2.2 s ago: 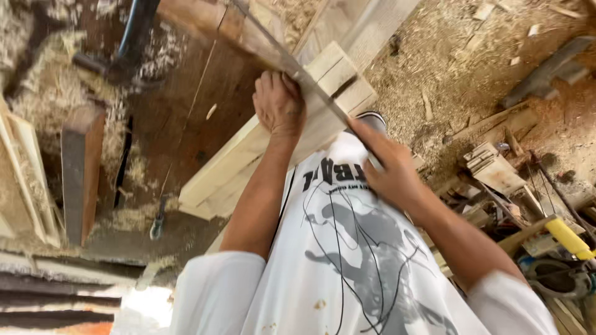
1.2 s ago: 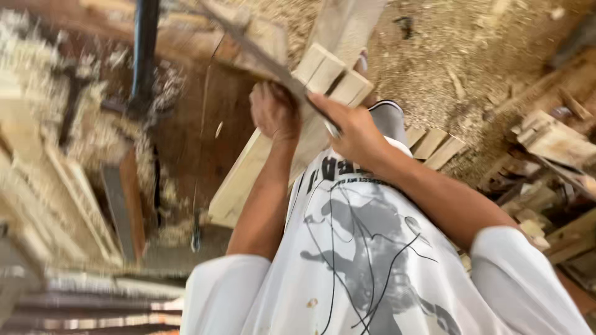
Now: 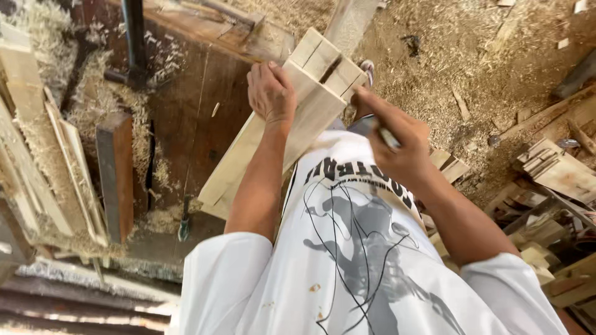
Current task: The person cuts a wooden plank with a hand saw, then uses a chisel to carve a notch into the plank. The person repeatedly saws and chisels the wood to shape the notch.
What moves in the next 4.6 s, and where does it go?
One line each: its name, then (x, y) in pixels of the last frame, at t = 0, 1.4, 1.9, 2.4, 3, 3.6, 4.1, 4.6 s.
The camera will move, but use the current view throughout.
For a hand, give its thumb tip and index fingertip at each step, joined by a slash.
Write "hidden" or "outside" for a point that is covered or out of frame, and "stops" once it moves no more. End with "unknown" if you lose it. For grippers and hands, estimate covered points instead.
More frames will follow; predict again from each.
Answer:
hand saw: (365, 112) (313, 111) (323, 110) (445, 111) (490, 117) (413, 108) (359, 106) (344, 115)
pale wooden plank with tenon ends: (279, 130) (251, 150) (250, 142) (248, 133) (261, 145) (255, 120) (249, 112) (256, 114)
left hand: (273, 62)/(274, 67) (227, 89)/(218, 84) unknown
right hand: (371, 121)/(363, 92) (362, 131)/(351, 117) (356, 127)/(350, 111) (445, 157)/(478, 161) (480, 175)/(504, 173) (447, 180)/(456, 165) (408, 184)/(408, 159) (404, 205)/(393, 166)

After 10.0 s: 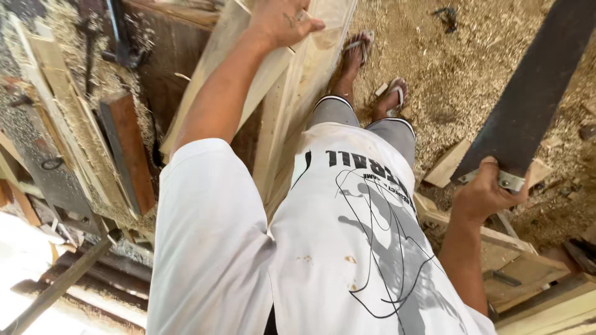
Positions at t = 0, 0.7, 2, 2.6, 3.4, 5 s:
hand saw: (526, 98) (500, 68) (493, 199) (436, 295) (488, 317) hidden
pale wooden plank with tenon ends: (233, 74) (226, 65) hidden hidden (221, 107) (221, 107)
green-handled chisel: hidden hidden hidden hidden (211, 233) (322, 200)
left hand: (325, 25)/(302, 10) (332, 27)/(327, 26) (379, 89)/(365, 87) (412, 172)/(404, 160) (391, 176)/(380, 170) (362, 158)/(359, 131)
right hand: (498, 154)/(525, 155) (465, 137)/(493, 146) (438, 235)/(445, 236) (406, 323)/(411, 318) (480, 299)/(490, 301) (365, 164)/(365, 128)

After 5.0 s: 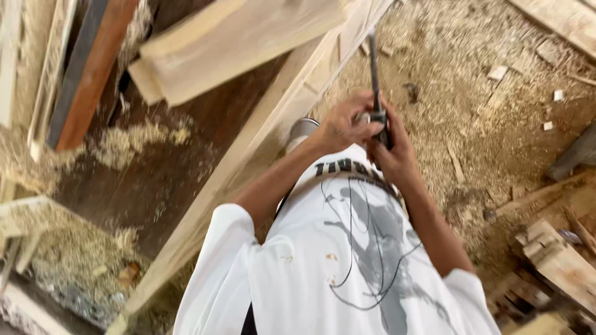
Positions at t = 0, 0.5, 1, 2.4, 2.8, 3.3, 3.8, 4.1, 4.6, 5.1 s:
pale wooden plank with tenon ends: (244, 45) (242, 44) (240, 44) (248, 41) (264, 56) (238, 58) (227, 64) (218, 68) (218, 64) hidden
green-handled chisel: (377, 102) (404, 81) (367, 62) outside outside outside outside outside outside outside
right hand: (369, 141)/(381, 103) (378, 104)/(377, 92) (356, 85)/(345, 70) (377, 30)/(378, 33) outside outside outside outside outside outside

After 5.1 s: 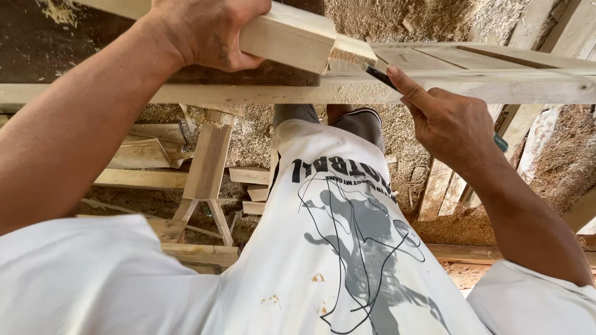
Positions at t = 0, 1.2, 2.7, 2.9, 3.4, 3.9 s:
pale wooden plank with tenon ends: hidden (187, 10) (192, 17) (195, 21) (197, 13) hidden
green-handled chisel: (433, 106) (431, 109) (449, 90) (440, 90) (424, 91) outside
right hand: (401, 104)/(391, 69) (414, 110)/(399, 73) (424, 92)/(391, 69) (415, 96)/(382, 71) (391, 79)/(366, 63) (427, 31)/(413, 14)

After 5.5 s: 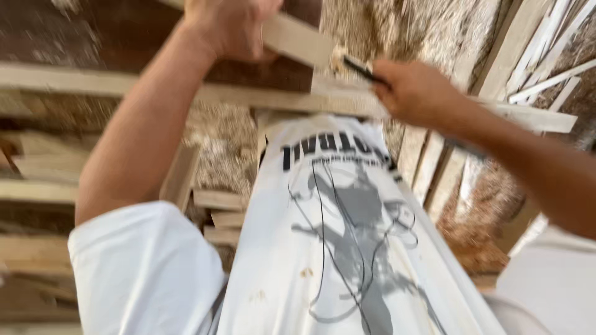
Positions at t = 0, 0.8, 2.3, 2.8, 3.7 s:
pale wooden plank with tenon ends: (237, 19) (222, 11) (229, 23) (237, 19) (238, 19)
green-handled chisel: (410, 104) (330, 150) (318, 146) (295, 173) (279, 85)
left hand: (269, 47)/(262, 5) (273, 76)/(301, 37) (267, 71)/(302, 37) (309, 52)/(304, 40) (308, 78)/(322, 51)
right hand: (375, 87)/(384, 96) (319, 116)/(319, 124) (305, 105)/(310, 106) (313, 161)/(301, 157) (299, 80)/(280, 75)

